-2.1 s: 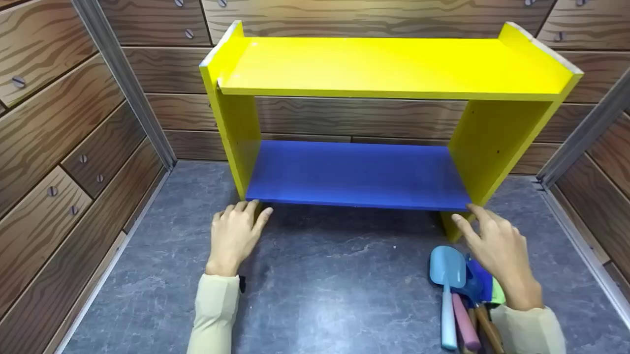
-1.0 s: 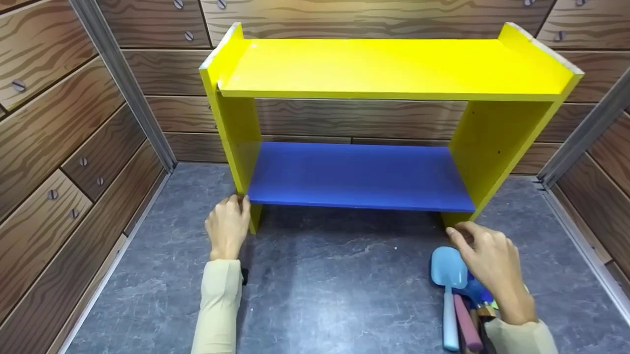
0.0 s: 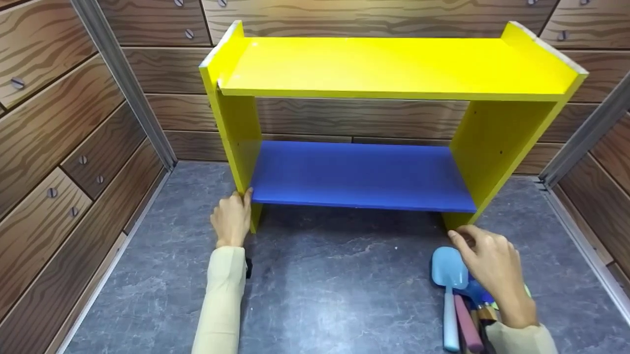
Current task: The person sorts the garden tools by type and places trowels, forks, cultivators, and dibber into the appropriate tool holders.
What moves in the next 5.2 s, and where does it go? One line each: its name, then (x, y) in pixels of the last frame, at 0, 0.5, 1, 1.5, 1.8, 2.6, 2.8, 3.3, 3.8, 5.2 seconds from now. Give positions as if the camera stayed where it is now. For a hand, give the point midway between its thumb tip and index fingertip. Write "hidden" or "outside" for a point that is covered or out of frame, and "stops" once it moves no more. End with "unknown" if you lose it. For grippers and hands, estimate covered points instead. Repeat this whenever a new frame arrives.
light blue trowel: (450, 288) (450, 288) (450, 288) (450, 288) (450, 288) (449, 288) (449, 288) (447, 280) (446, 273) (422, 260)
right hand: (459, 234) (460, 239) (464, 253) (455, 280) (455, 295) (452, 322) (453, 323) (457, 308) (459, 300) (449, 285)

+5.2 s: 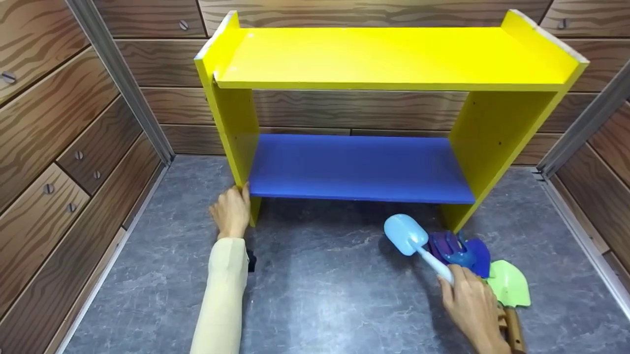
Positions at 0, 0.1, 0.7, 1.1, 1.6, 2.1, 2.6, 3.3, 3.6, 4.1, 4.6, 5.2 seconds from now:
light blue trowel: (421, 251) (419, 249) (407, 240) (401, 236) (395, 222) (386, 206) (381, 189) (375, 161) (375, 152) (380, 128) (374, 117) (364, 111)
right hand: (448, 275) (446, 274) (435, 267) (427, 261) (419, 248) (412, 236) (408, 219) (402, 194) (403, 183) (411, 162) (406, 151) (398, 144)

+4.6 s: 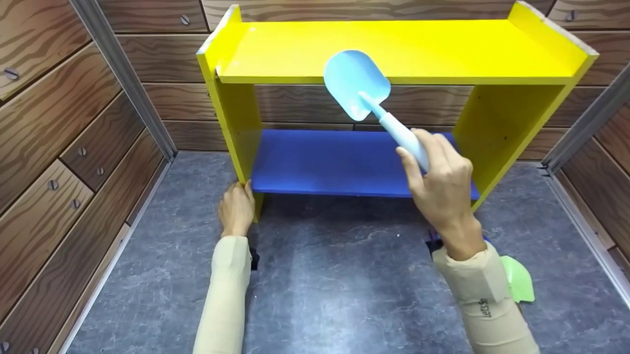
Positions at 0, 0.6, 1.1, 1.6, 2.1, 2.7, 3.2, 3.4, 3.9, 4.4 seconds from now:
light blue trowel: (378, 111) (368, 106) (359, 103) (348, 98) (339, 73) (301, 58) (276, 46) (272, 43) (266, 38) (262, 38)
right hand: (411, 146) (403, 139) (395, 136) (387, 128) (381, 99) (323, 80) (284, 76) (278, 74) (274, 73) (284, 83)

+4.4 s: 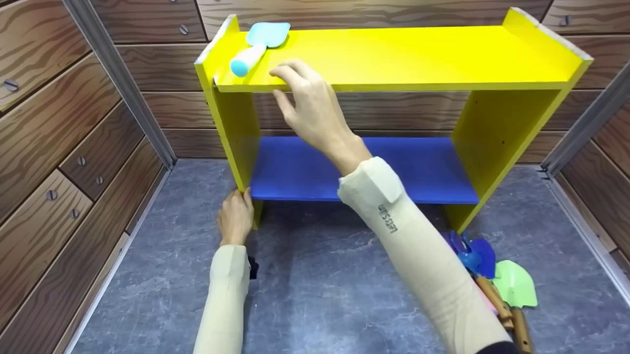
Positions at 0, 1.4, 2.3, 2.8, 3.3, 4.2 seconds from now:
right hand: (282, 92) (354, 117) (390, 149) (402, 171) (414, 193) (433, 218)

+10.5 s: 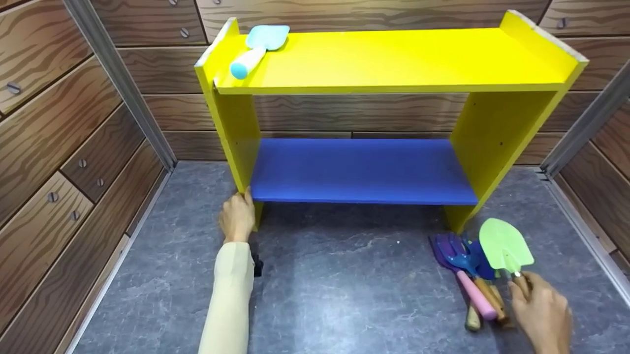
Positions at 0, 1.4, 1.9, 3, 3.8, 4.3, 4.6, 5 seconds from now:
green trowel with wooden handle: (516, 271) (482, 235) (468, 225) (442, 195) (435, 176) (425, 163) (427, 154) (423, 147)
right hand: (522, 279) (486, 241) (473, 231) (450, 204) (439, 185) (431, 172) (432, 164) (429, 157)

